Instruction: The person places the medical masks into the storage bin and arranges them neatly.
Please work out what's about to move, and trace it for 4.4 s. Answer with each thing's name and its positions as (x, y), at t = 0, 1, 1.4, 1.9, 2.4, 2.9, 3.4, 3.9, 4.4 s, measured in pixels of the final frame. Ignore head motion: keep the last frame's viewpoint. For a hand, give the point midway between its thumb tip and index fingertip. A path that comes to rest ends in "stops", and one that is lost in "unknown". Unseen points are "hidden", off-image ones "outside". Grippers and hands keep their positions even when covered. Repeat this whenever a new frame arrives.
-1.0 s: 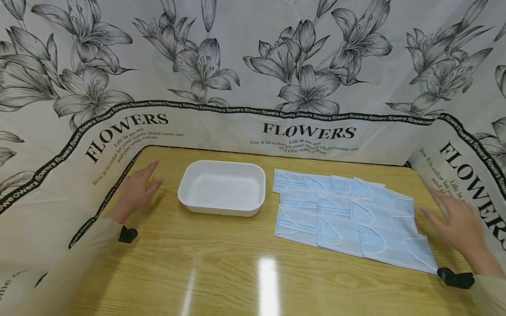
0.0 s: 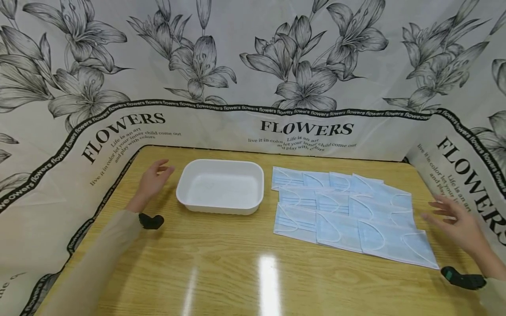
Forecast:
left hand: (179, 161) (193, 160) stops
right hand: (433, 202) (428, 220) (428, 223) (426, 225) (425, 227) (424, 231) (428, 227) stops

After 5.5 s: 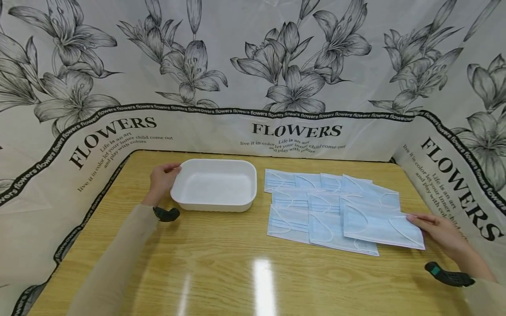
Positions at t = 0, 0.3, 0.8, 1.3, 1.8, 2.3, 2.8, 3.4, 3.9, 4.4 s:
light blue medical mask: (382, 226) (376, 223) (366, 218) (355, 214) (344, 211) (334, 207) (325, 202) (315, 197) (307, 194) (299, 191)

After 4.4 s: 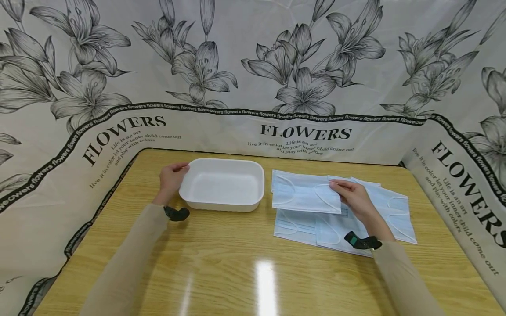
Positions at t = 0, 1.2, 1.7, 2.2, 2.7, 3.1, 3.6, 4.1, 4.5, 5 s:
light blue medical mask: (307, 193) (279, 189) (269, 185) (260, 179) (252, 179) (244, 180) (232, 178) (226, 180) (223, 180) (220, 181)
right hand: (336, 181) (308, 176) (300, 172) (291, 167) (284, 168) (277, 167) (265, 165) (257, 166) (254, 166) (248, 166)

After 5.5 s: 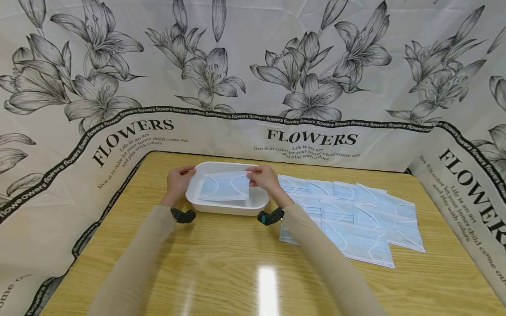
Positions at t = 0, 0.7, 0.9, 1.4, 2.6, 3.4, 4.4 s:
right hand: (254, 172) (256, 176) (256, 176) (259, 172) (275, 173) (311, 176) (352, 187)

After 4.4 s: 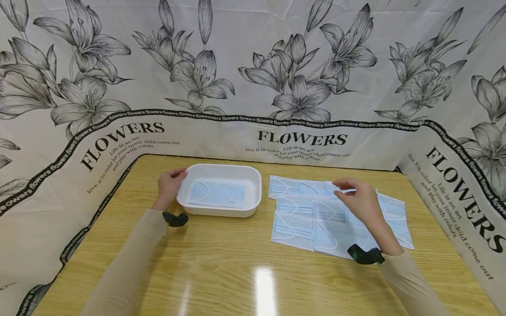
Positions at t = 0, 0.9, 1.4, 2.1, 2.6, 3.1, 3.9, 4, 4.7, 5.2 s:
light blue medical mask: (345, 241) (345, 241) (345, 241) (345, 241) (345, 241) (347, 242) (348, 239) (348, 238) (346, 231) (340, 223)
right hand: (341, 187) (351, 205) (360, 214) (370, 223) (373, 227) (373, 229) (377, 227) (377, 226) (374, 221) (371, 214)

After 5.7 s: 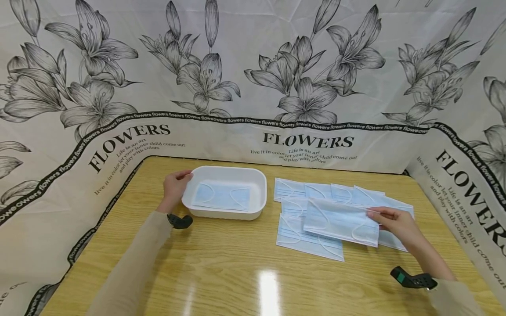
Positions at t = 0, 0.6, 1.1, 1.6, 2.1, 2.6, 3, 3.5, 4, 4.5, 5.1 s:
light blue medical mask: (342, 221) (323, 213) (314, 205) (304, 200) (293, 197) (280, 195) (271, 192) (260, 189) (251, 190) (239, 189) (229, 190)
right hand: (372, 211) (354, 201) (344, 194) (336, 188) (325, 185) (312, 182) (304, 180) (293, 176) (283, 176) (271, 175) (260, 176)

